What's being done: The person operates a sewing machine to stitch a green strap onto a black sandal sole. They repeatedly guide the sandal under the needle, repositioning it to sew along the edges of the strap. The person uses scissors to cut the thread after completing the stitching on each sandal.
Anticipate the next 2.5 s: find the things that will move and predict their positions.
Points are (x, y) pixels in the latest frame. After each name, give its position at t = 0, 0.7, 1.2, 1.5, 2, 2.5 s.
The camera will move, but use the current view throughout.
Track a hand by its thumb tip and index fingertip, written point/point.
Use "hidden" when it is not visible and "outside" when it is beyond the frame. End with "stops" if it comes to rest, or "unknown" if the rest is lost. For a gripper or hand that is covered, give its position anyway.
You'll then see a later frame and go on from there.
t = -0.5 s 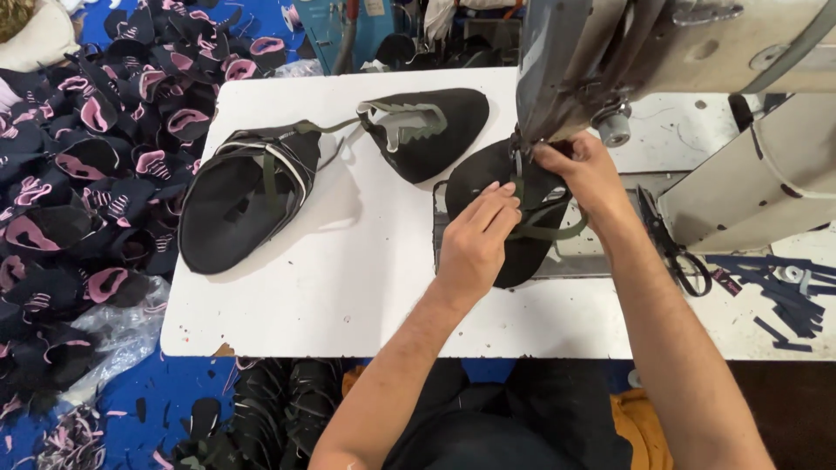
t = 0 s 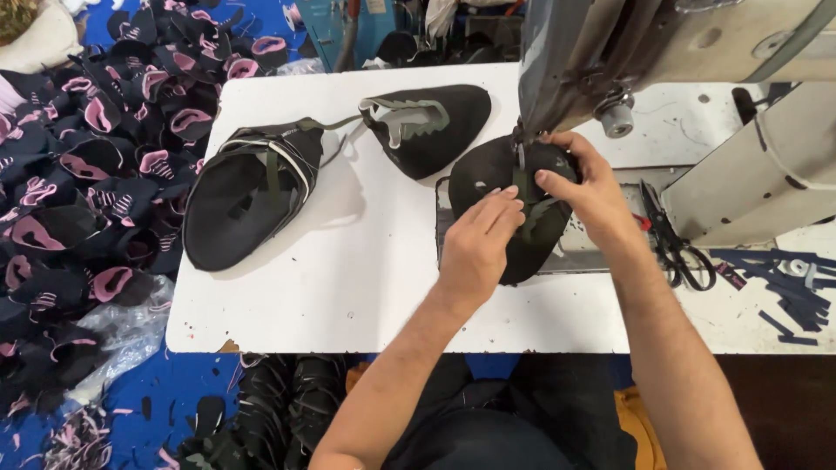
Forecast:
left hand: (507, 211)/(516, 202) (514, 204)/(519, 198) (508, 203)/(518, 198) (474, 143)/(462, 130) (497, 176)/(478, 164) (490, 175)/(470, 161)
right hand: (540, 176)/(544, 144) (536, 161)/(541, 143) (541, 158)/(541, 138) (537, 150)/(524, 133) unknown

